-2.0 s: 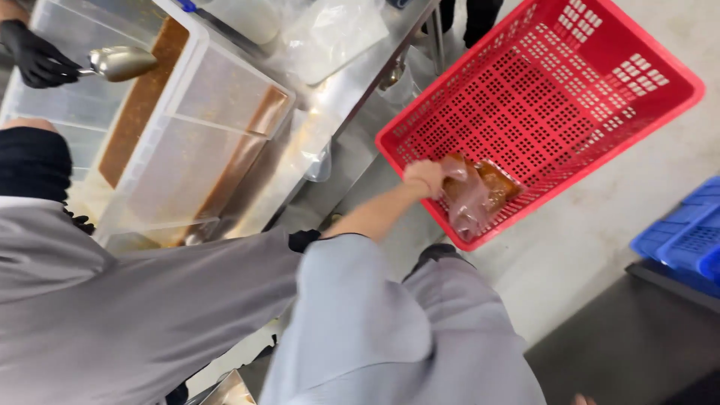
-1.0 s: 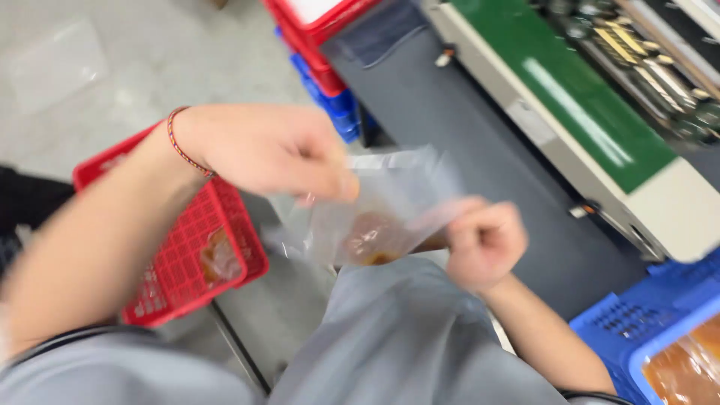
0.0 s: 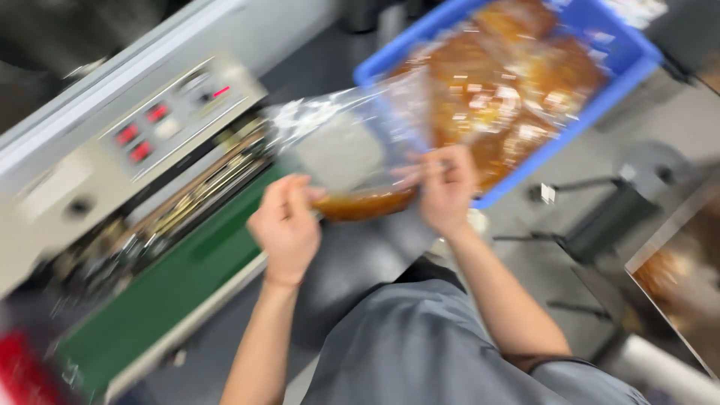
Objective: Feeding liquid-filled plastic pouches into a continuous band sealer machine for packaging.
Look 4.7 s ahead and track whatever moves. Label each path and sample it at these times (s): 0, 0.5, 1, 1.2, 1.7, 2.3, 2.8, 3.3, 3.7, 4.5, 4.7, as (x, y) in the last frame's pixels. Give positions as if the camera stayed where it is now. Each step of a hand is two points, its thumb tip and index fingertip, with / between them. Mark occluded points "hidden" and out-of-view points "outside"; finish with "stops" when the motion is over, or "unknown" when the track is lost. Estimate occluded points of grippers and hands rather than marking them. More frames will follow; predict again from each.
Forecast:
clear plastic pouch of orange sauce: (354, 152) (345, 138) (330, 131) (313, 107) (320, 141) (321, 138) (314, 143) (299, 151) (289, 158) (275, 173) (271, 178)
left hand: (294, 182)/(305, 180) (299, 159)/(298, 150) unknown
right hand: (425, 154)/(419, 167) (412, 148)/(404, 153) (379, 133)/(376, 134) (362, 114)/(360, 109) (355, 124)/(353, 132) (363, 123)/(358, 129) (352, 128)/(349, 132) (339, 134)/(335, 138) (310, 128)/(308, 135) (299, 139)/(296, 145) (298, 146)/(295, 153)

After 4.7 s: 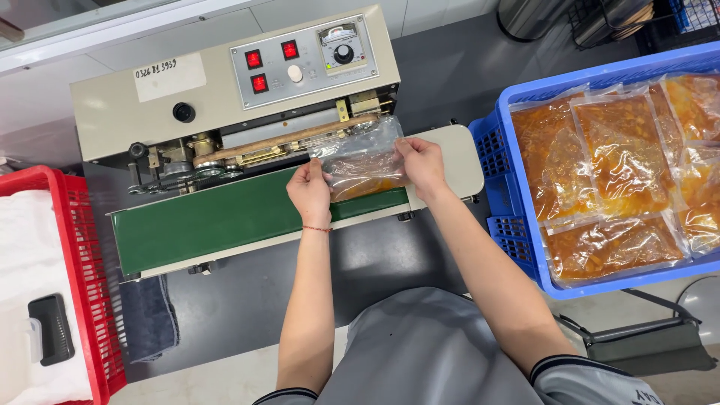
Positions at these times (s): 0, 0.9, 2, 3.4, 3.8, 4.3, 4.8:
clear plastic pouch of orange sauce: (360, 161) (341, 171) (320, 183) (283, 193) (273, 194) (267, 197) (251, 198)
left hand: (315, 162)/(325, 165) (293, 169)/(306, 184) (262, 175)/(275, 192) (214, 186)/(231, 203) (200, 189)/(218, 205) (189, 191)/(205, 206) (172, 195)/(189, 209)
right hand: (401, 142)/(394, 146) (376, 148)/(373, 162) (350, 157)/(349, 174) (307, 169)/(308, 184) (297, 172)/(297, 186) (286, 173)/(284, 185) (266, 177)/(268, 192)

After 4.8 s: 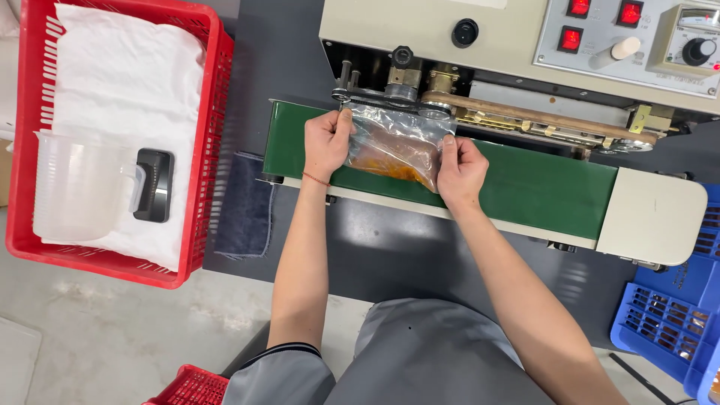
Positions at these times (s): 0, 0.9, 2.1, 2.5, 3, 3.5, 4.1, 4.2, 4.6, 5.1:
clear plastic pouch of orange sauce: (396, 145) (371, 132) (430, 304) (469, 292) (461, 254) stops
left hand: (348, 111)/(355, 134) (312, 103)/(323, 126) (410, 304)/(417, 299) (465, 310)/(462, 305) (410, 286)/(401, 290) (450, 264)/(452, 237) outside outside outside outside
right hand: (451, 137)/(442, 154) (420, 133)/(413, 151) (450, 286)/(440, 280) (486, 305)/(479, 301) (486, 297)/(484, 298) (457, 259)/(472, 236) unknown

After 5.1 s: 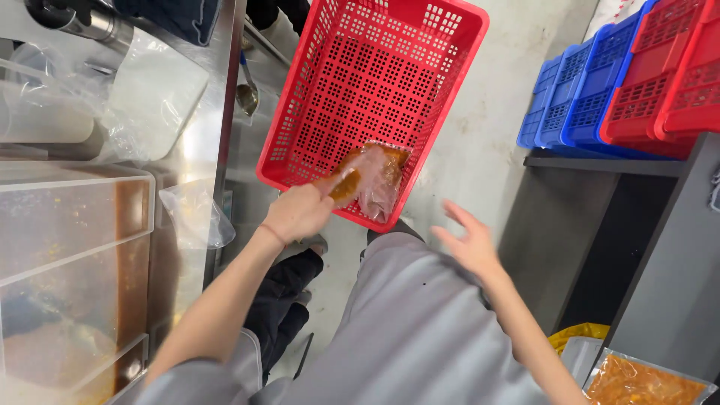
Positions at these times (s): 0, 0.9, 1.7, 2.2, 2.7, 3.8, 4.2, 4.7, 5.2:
clear plastic pouch of orange sauce: (351, 180) outside outside outside outside outside outside outside outside
left hand: (333, 201)/(320, 208) outside outside outside outside outside outside outside outside
right hand: (437, 233)/(449, 202) outside outside outside outside outside outside outside outside

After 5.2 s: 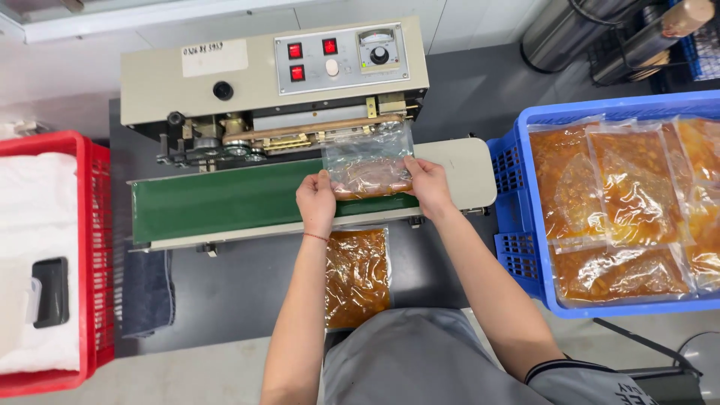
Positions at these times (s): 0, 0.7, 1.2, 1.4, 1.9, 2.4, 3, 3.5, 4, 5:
clear plastic pouch of orange sauce: (368, 163) (355, 176) (343, 174) (338, 178) (324, 177) (310, 178) (292, 182) (280, 183) (270, 184) (245, 188)
left hand: (321, 175)/(330, 181) (312, 176)/(315, 190) (300, 174)/(306, 188) (296, 175)/(301, 189) (283, 175)/(290, 188) (269, 177)/(276, 191) (250, 179)/(256, 194) (237, 181)/(244, 196) (227, 182)/(234, 197) (201, 187)/(209, 201)
right hand: (406, 159)/(400, 166) (399, 163)/(392, 174) (386, 166)/(378, 176) (379, 167)/(372, 177) (366, 169)/(360, 180) (350, 170)/(346, 183) (331, 172)/(328, 186) (321, 174)/(320, 187) (311, 175)/(309, 190) (284, 179)/(284, 194)

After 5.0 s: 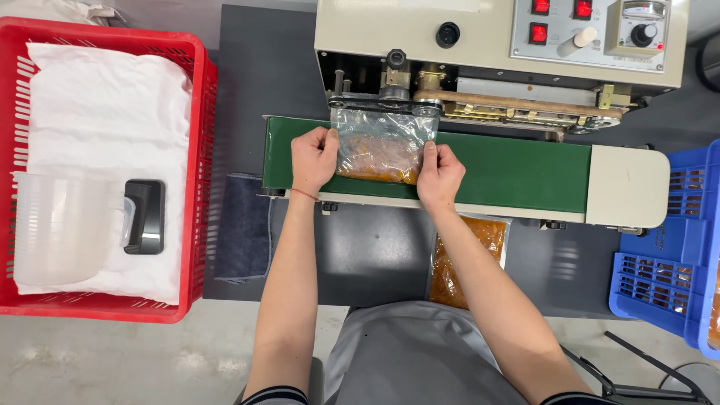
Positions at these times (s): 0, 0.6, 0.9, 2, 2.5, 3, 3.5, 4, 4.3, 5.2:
clear plastic pouch of orange sauce: (381, 144) (354, 138) (344, 136) (452, 375) (452, 259) (528, 330) (470, 263) (469, 262) (468, 261) (486, 266)
left hand: (332, 132)/(335, 150) (303, 131)/(307, 149) (295, 128)/(301, 148) (441, 363)/(446, 349) (423, 299)/(421, 302) (482, 307)/(490, 334) (425, 298)/(433, 308) (435, 260)/(428, 264) (436, 220)/(436, 220) outside
right hand: (431, 144)/(424, 161) (406, 142)/(398, 158) (395, 140)/(389, 156) (486, 377)/(463, 353) (491, 313)/(483, 309) (597, 335)/(584, 355) (504, 315)/(496, 326) (513, 264)/(508, 264) (508, 225)/(504, 228) (460, 272)/(469, 232)

